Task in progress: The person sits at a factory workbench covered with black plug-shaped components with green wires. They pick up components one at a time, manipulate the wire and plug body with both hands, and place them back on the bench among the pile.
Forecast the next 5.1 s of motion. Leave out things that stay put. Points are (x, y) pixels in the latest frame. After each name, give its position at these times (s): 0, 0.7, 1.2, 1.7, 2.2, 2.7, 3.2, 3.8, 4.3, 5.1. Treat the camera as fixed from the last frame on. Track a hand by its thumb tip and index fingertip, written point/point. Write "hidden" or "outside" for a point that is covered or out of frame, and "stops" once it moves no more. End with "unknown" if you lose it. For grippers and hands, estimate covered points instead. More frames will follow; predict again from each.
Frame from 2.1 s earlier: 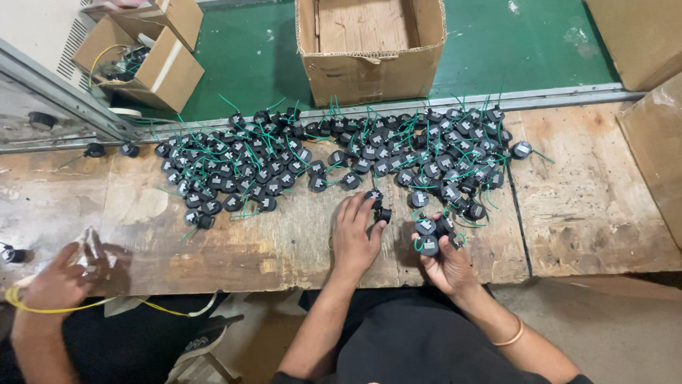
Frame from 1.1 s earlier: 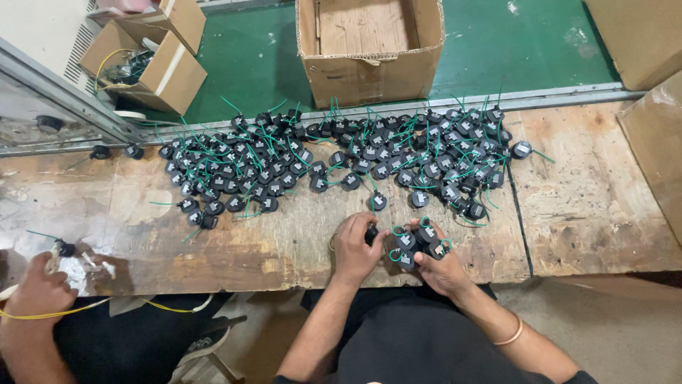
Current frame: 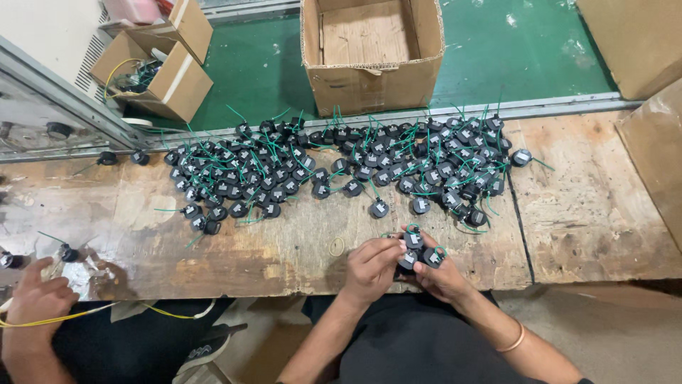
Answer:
bunch of black components with looped green wires: (419, 252) (425, 250) (421, 249) (671, 177) hidden hidden hidden hidden hidden hidden
black plug component with green wire: (378, 208) (378, 208) (378, 208) (378, 208) (376, 236) (369, 237) (413, 259) (406, 265) (413, 265) (420, 270)
black plug component with green wire: (353, 188) (353, 188) (353, 188) (353, 188) (353, 188) (353, 188) (353, 188) (353, 188) (353, 188) (387, 235)
left hand: (401, 253)/(402, 247) (419, 255)/(413, 244) (377, 229)/(360, 206) (391, 237)/(381, 205) (387, 231)/(382, 214) (370, 227)/(366, 209) (406, 249)/(411, 245) (407, 254)/(397, 254) (376, 211)/(363, 196) (415, 262)/(423, 253)
right hand: (416, 264)/(405, 225) (421, 263)/(412, 223) (438, 254)/(419, 220) (661, 187)/outside (602, 182)/(615, 174) (409, 255)/(405, 226) (400, 267)/(395, 239) (400, 272)/(400, 252) stops

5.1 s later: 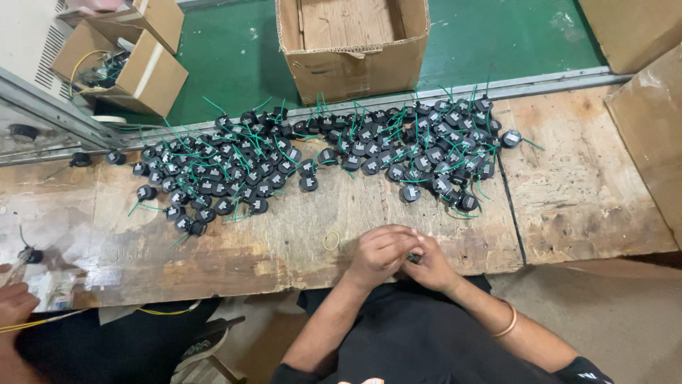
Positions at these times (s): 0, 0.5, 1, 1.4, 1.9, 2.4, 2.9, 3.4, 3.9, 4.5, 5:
black plug component with green wire: (378, 224) (402, 254) (406, 254) (410, 254) hidden hidden hidden hidden hidden hidden hidden
black plug component with green wire: (308, 183) (308, 183) (308, 183) (319, 198) (408, 255) (405, 252) (422, 256) (425, 254) (429, 252) (424, 262) (419, 262)
black plug component with green wire: hidden hidden hidden hidden hidden hidden hidden (321, 198) (334, 232) stops
black plug component with green wire: hidden hidden hidden hidden hidden hidden hidden hidden hidden (342, 207) (404, 251)
left hand: (408, 249)/(416, 241) (402, 254)/(389, 250) (319, 186)/(300, 174) (328, 197)/(323, 179) (412, 241)/(409, 232) (403, 242)/(387, 236) (286, 186)/(280, 178) (313, 195)/(311, 185) (292, 216)/(280, 199) (345, 212)/(345, 207) (397, 257)/(393, 251)
right hand: (392, 258)/(390, 243) (389, 267)/(390, 246) (391, 263)/(389, 245) (391, 257)/(386, 250) (395, 267)/(396, 245) (391, 260)/(395, 241) (394, 261)/(411, 251) (395, 258)/(413, 249) (400, 255)/(414, 248) (396, 269)/(391, 236) (392, 269)/(395, 249)

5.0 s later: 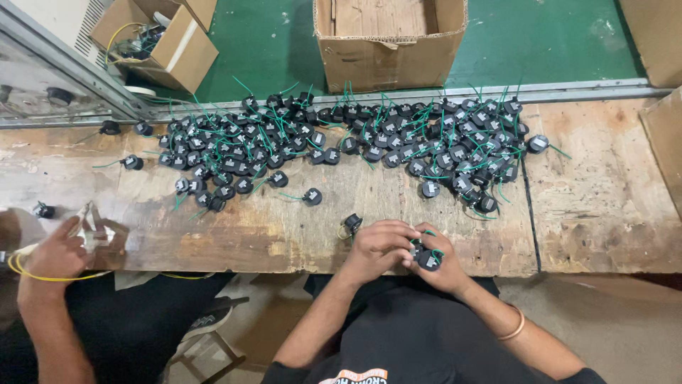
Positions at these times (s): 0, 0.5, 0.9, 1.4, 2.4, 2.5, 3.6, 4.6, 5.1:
black plug component with green wire: (429, 260) (442, 252) (460, 236) (452, 243) (454, 250) (453, 251) hidden hidden hidden
black plug component with green wire: (353, 223) (347, 218) (343, 214) (422, 250) (422, 245) (422, 246) hidden hidden hidden
black plug component with green wire: (416, 247) (426, 244) (446, 227) (439, 235) (439, 239) (438, 241) hidden hidden hidden
black plug component with green wire: (312, 196) (312, 196) (312, 196) (312, 196) (312, 196) (312, 196) (321, 215) (400, 259) (401, 263)
left hand: (409, 252)/(405, 246) (352, 238)/(368, 230) (354, 218)/(350, 210) (428, 241)/(426, 231) (416, 240)/(411, 239) (414, 242)/(411, 238) (318, 206)/(292, 192) (408, 256)/(391, 252) (353, 215)/(349, 211)
right hand: (401, 264)/(407, 245) (412, 256)/(412, 238) (445, 235)/(436, 214) (429, 247)/(423, 223) (427, 255)/(427, 233) (425, 257)/(426, 233) (640, 165)/(668, 151) (397, 271)/(394, 249) (396, 268)/(392, 254)

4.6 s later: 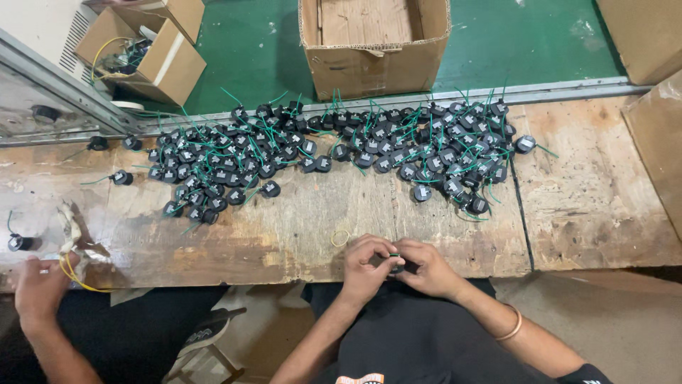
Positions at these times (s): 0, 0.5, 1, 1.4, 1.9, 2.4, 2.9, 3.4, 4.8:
black plug component with green wire: (395, 263) (397, 267) (399, 267) (399, 266) (407, 257) (419, 250) hidden hidden hidden
black plug component with green wire: (271, 189) (271, 189) (271, 189) (292, 198) (384, 249) (410, 244) (411, 249) stops
heap of black components with green wires: (221, 159) (221, 159) (221, 159) (221, 159) (221, 159) (221, 159) (221, 159) (221, 159) (249, 169)
left hand: (404, 260)/(387, 257) (347, 221)/(343, 218) (309, 210)/(266, 200) (308, 197)/(295, 183) (380, 237)/(374, 227) (405, 254)/(404, 244) (365, 196)/(353, 189) (318, 153)/(291, 131) (264, 159)/(236, 148)
right hand: (393, 275)/(390, 253) (392, 272)/(387, 259) (394, 272)/(387, 259) (394, 274)/(385, 252) (398, 267)/(393, 236) (404, 257)/(404, 240) (401, 257)/(402, 242) (401, 255)/(395, 245) (398, 258)/(395, 252)

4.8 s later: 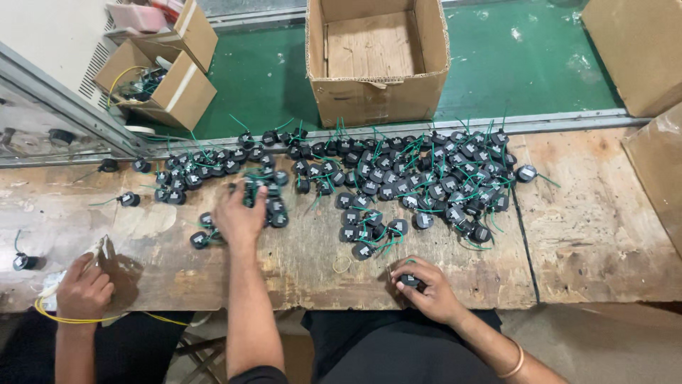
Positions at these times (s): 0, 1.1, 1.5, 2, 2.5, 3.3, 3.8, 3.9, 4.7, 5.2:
black plug component with green wire: (410, 281) (409, 292) (414, 292) (411, 291) (411, 291) (413, 292) (408, 291) (408, 293) (411, 295) (426, 293)
heap of black components with green wires: (254, 192) (308, 209) (312, 214) (317, 211) (312, 206) (308, 213) stops
left hand: (268, 183)/(241, 171) (303, 207)/(277, 195) (294, 201)/(276, 190) (199, 142)/(165, 134) (275, 190)/(250, 168) (281, 209)/(263, 199) (307, 141)/(303, 114) (310, 160)/(313, 132) (240, 183)/(237, 151) (388, 273)/(380, 267)
right hand: (400, 285)/(397, 278) (393, 298)/(393, 289) (399, 296)/(398, 288) (394, 294)/(395, 285) (396, 296)/(397, 289) (400, 292)/(400, 287) (395, 293)/(395, 287) (396, 295)/(395, 289) (398, 297)/(397, 292) (410, 310)/(411, 273)

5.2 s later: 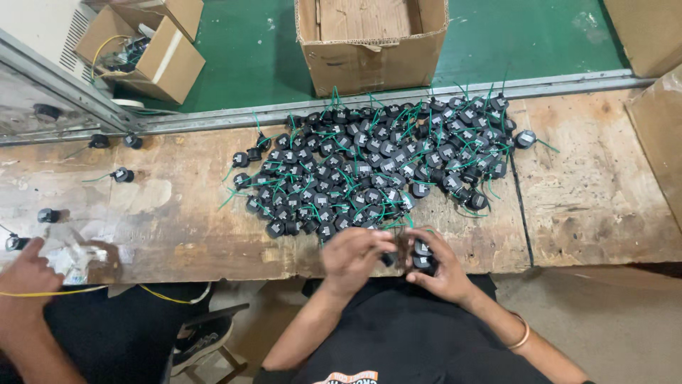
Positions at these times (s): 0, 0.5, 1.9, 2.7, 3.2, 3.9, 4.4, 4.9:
black plug component with green wire: (388, 257) (414, 262) (449, 268) (430, 270) (429, 270) (437, 246) stops
black plug component with green wire: hidden hidden hidden (412, 258) (416, 258) (422, 242) (429, 244) (427, 237)
left hand: (386, 242)/(377, 236) (398, 260)/(409, 250) (348, 225)/(350, 219) (401, 248)/(400, 247) (404, 261)/(401, 255) (331, 206)/(319, 188) (314, 213)/(311, 204) (406, 219)/(401, 213)
right hand: (407, 278)/(409, 242) (407, 278)/(407, 253) (423, 271)/(415, 252) (401, 276)/(402, 245) (404, 268)/(409, 249) (415, 260)/(409, 242) (431, 260)/(417, 244) (428, 252)/(416, 228)

